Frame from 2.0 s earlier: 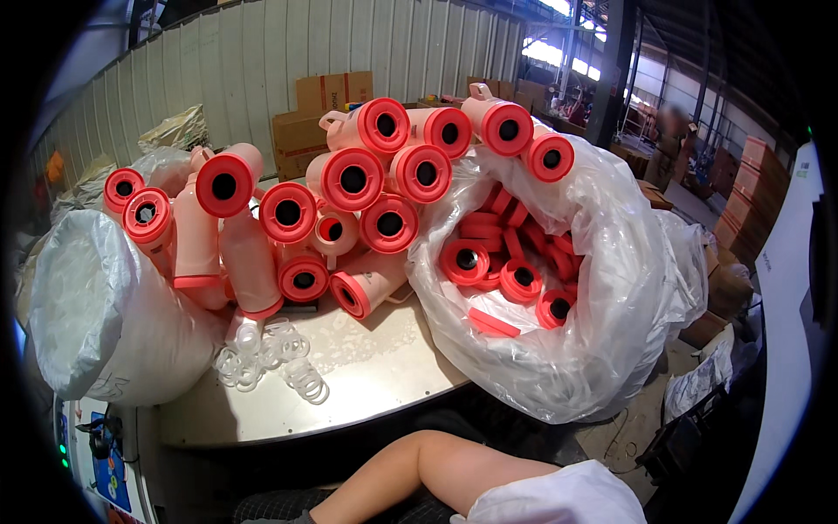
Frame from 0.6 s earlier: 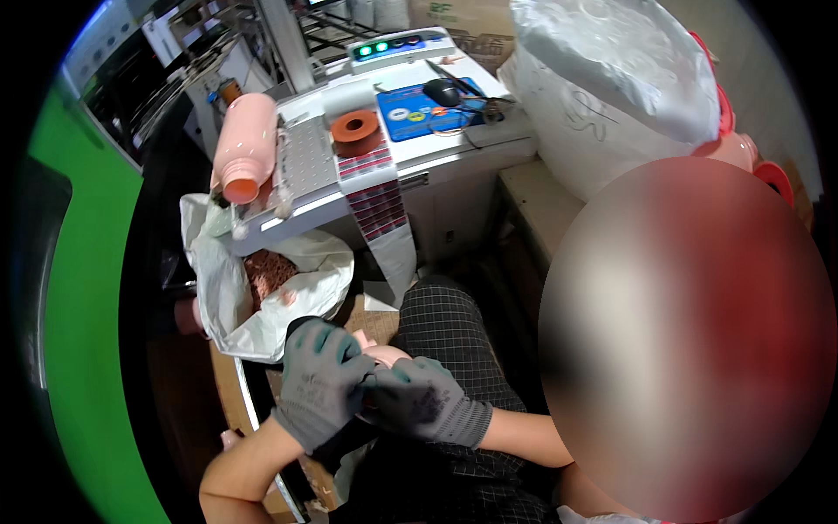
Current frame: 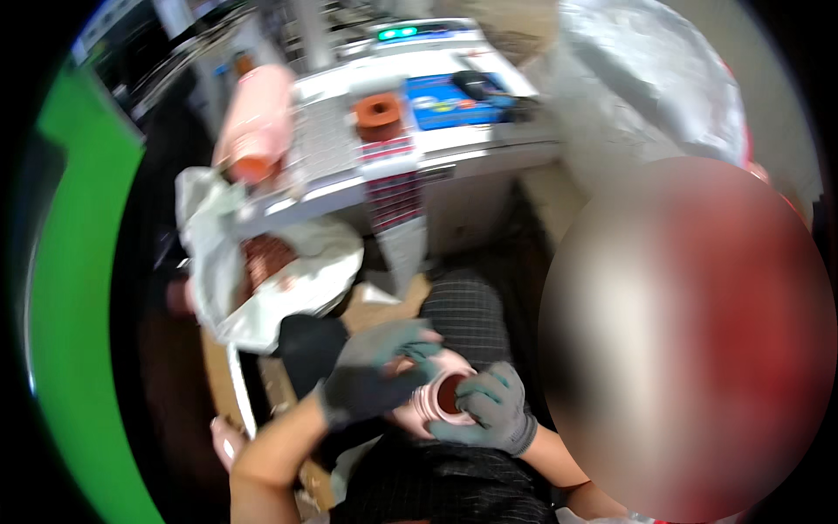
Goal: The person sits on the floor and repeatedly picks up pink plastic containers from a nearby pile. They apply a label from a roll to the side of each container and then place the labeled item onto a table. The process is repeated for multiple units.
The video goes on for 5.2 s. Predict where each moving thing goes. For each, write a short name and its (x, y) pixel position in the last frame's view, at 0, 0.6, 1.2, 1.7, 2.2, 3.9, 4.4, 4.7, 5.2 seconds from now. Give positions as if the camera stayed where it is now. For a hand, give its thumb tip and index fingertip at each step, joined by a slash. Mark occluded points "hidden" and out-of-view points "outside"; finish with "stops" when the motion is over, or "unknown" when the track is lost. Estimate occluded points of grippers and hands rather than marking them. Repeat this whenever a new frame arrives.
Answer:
pink plastic flask shell: (432, 390) (455, 407) (415, 433) (457, 407) (434, 403) (446, 442) (457, 424) (465, 434) (383, 380)
small snack packet: hidden hidden hidden hidden hidden (573, 282) (560, 224) stops
small red and grey label: hidden hidden hidden hidden hidden (406, 381) (400, 380) (426, 398) (304, 363)
left hand: (426, 375)/(430, 339) (431, 432)/(428, 402) (349, 239)/(336, 230) (334, 204)/(330, 192) (363, 304)/(364, 304) (401, 390)/(403, 388) (396, 398)/(402, 382) (412, 405)/(413, 402) (296, 383)/(295, 372)
right hand: (434, 424)/(456, 401) (450, 425)/(468, 371) (471, 455)/(483, 402) (469, 453)/(471, 388) (527, 418)/(553, 369) (590, 277)/(607, 269) (528, 314)/(545, 285) (468, 453)/(467, 396) (435, 445)/(460, 376)

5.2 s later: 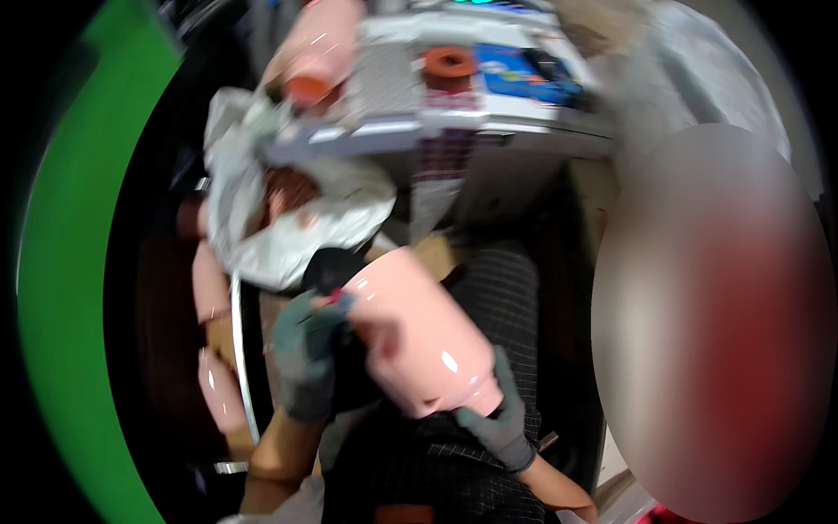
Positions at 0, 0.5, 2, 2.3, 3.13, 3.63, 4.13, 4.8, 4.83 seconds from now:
pink plastic flask shell: (422, 335) (416, 342) (501, 195) (496, 104) (294, 51) stops
pink plastic flask shell: (319, 47) (319, 47) (319, 47) (294, 54) (322, 380) (379, 382) (409, 362) (423, 357) (416, 363)
red round base cap: hidden hidden hidden hidden hidden hidden hidden (706, 455) (714, 435)
small red and grey label: (340, 299) (363, 341) (454, 158) (446, 55) hidden hidden hidden hidden hidden
left hand: (325, 319)/(328, 307) (349, 345)/(350, 340) (288, 148)/(296, 122) (310, 125)/(312, 104) (353, 396)/(328, 363) (345, 399)/(345, 337) (360, 339)/(361, 259) (379, 330)/(380, 283) (375, 326)/(376, 284)
right hand: (455, 415)/(490, 348) (461, 417)/(494, 349) (547, 284)/(588, 232) (557, 197)/(600, 151) (275, 117)/(292, 58) (274, 123)/(297, 58) (706, 466)/(712, 467) (688, 456)/(708, 456) (698, 442)/(720, 442)

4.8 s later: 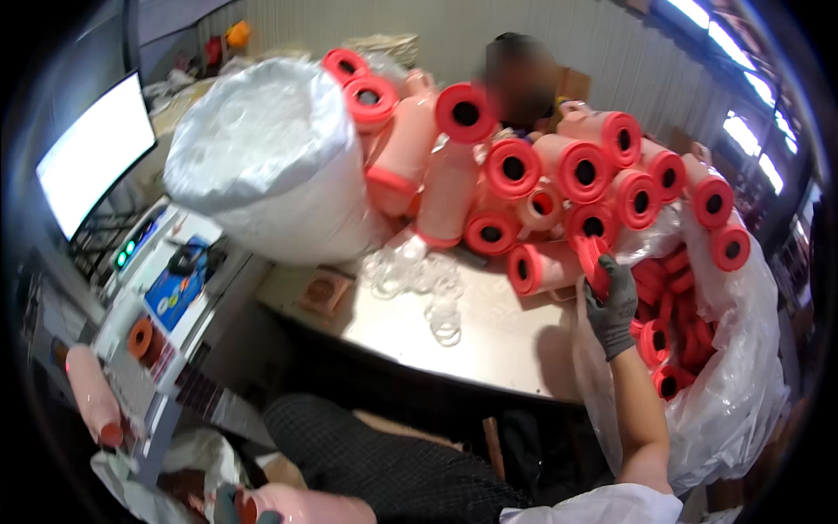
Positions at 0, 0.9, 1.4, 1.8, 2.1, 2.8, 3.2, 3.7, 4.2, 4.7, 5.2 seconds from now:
pink plastic flask shell: (306, 507) (300, 490) (290, 501) (302, 496) (285, 477) (297, 475) (289, 456) (295, 452) (287, 457) (313, 460) (302, 439)
red round base cap: (592, 265) (295, 425) (317, 463) (309, 436) (324, 410) (339, 402) (342, 397) (316, 384) (356, 348) (328, 410) (343, 366)
small red and grey label: hidden (325, 489) (292, 506) (301, 491) (333, 465) hidden hidden hidden hidden hidden hidden
left hand: (264, 508)/(240, 487) outside/(252, 515) (327, 506)/(299, 483) outside/(256, 521) outside outside/(212, 509) (232, 507)/(221, 487) (250, 504)/(235, 490) (252, 496)/(244, 485) (278, 494)/(272, 488) (255, 499)/(244, 485)
right hand: (589, 285)/(604, 259) (317, 448)/(295, 407) (359, 506)/(311, 474) (335, 475)/(303, 433) (337, 417)/(321, 407) (355, 402)/(334, 400) (351, 399)/(342, 384) (324, 391)/(322, 373) (370, 332)/(365, 318) (351, 449)/(328, 404) (353, 376)/(342, 360)

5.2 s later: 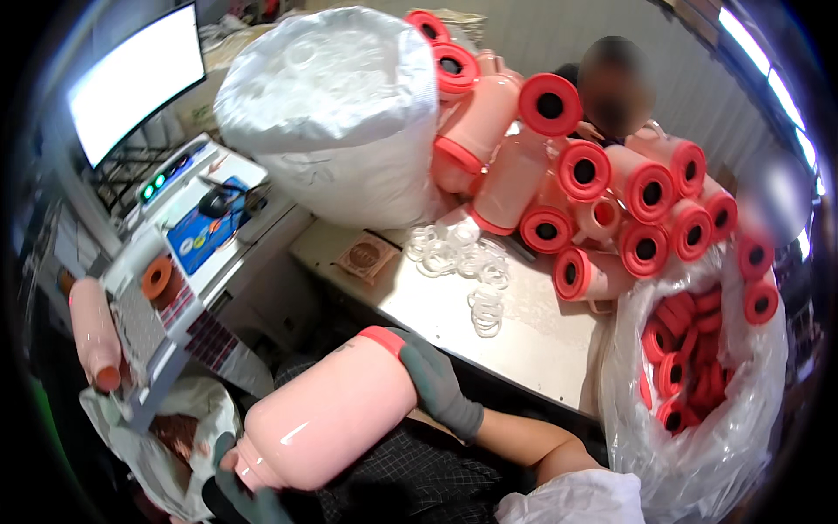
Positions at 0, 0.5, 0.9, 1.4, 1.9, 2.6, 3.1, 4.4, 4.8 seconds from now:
pink plastic flask shell: (327, 415) (358, 433) (397, 449) (396, 391) (405, 382) (644, 113) hidden (617, 126) (617, 126)
red round base cap: (385, 342) (417, 371) (419, 374) (471, 337) (476, 324) (666, 124) hidden (627, 127) (627, 127)
left hand: (259, 469)/(248, 451) (298, 471)/(281, 446) (373, 522)/(355, 490) (312, 422)/(299, 399) (333, 431)/(302, 391) (318, 432)/(300, 410) (354, 441)/(328, 422) (341, 464)/(328, 454) (345, 464)/(329, 449)
right hand: (395, 355)/(384, 335) (420, 364)/(401, 383) (427, 397)/(421, 381) (491, 363)/(481, 322) (480, 347)/(472, 324) (632, 132)/(650, 107) (482, 258)/(479, 235) (338, 434)/(321, 413) (339, 434)/(323, 413)

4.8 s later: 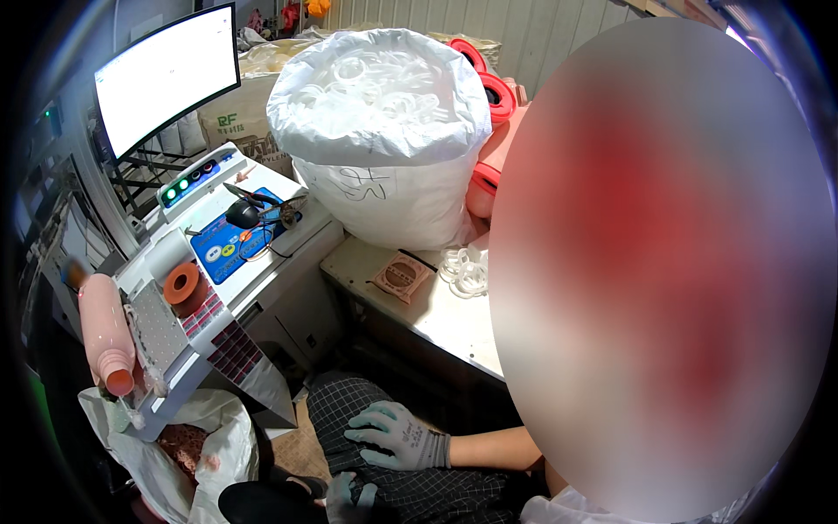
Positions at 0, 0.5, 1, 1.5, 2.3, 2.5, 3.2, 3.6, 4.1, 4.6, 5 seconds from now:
pink plastic flask shell: hidden hidden outside (251, 520) (333, 514) (281, 518) (333, 492) (348, 490) (351, 499) (320, 503) (322, 491)
white sealing ring: hidden hidden hidden hidden hidden hidden hidden (513, 316) (336, 498) (332, 511) (339, 507)
left hand: (367, 484)/(350, 470) (265, 496)/(252, 490) outside outside (430, 473)/(403, 440) (349, 489)/(301, 470) (354, 511)/(307, 480) (358, 502)/(315, 471) (360, 505)/(341, 496) (350, 507)/(332, 503) (311, 492)/(296, 478)
right hand: (367, 454)/(350, 434) (368, 451)/(350, 432) (328, 482)/(303, 462) (320, 484)/(296, 423) (425, 484)/(424, 471) (451, 447)/(450, 443) (477, 365)/(479, 359) (514, 309)/(521, 307) (314, 468)/(298, 452) (349, 512)/(331, 494) (328, 511)/(309, 485)

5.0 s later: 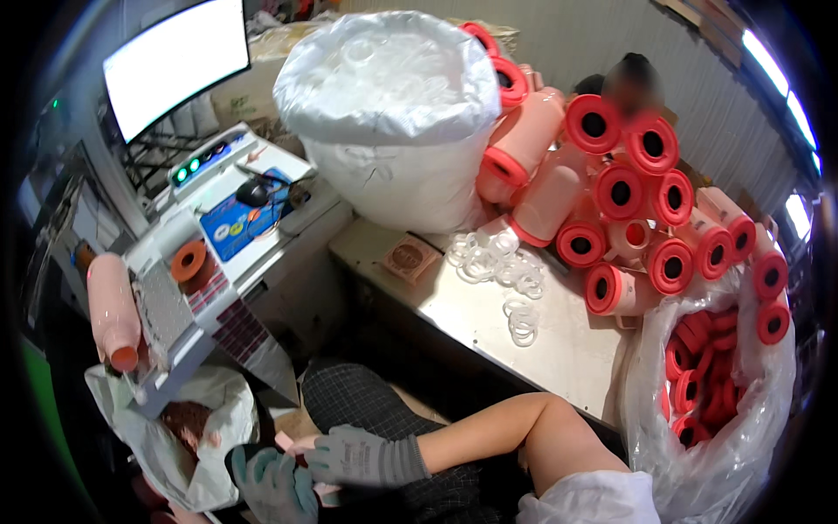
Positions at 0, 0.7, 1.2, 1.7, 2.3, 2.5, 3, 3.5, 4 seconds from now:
pink plastic flask shell: (114, 309) (114, 309) (114, 309) (114, 309) (114, 309) (114, 309) (114, 309) (114, 309) (117, 326)
pink plastic flask shell: (309, 469) (315, 466) (377, 472) (357, 489) (362, 470) (316, 473) (328, 463) (319, 456) (240, 290)
small red and grey label: hidden hidden hidden hidden hidden hidden (283, 481) (283, 449) (196, 269)
left hand: (303, 471)/(290, 457) (330, 456)/(321, 447) (382, 468)/(350, 446) (235, 353)/(214, 353) (213, 349)/(206, 343) (192, 380)/(187, 377) (274, 492)/(278, 486) (262, 493)/(260, 502) (159, 372)/(150, 362)
right hand: (320, 492)/(303, 465) (342, 491)/(336, 467) (434, 468)/(414, 404) (443, 494)/(389, 475) (409, 483)/(375, 427) (392, 501)/(365, 437) (405, 499)/(374, 445) (392, 485)/(374, 417) (316, 349)/(308, 276)

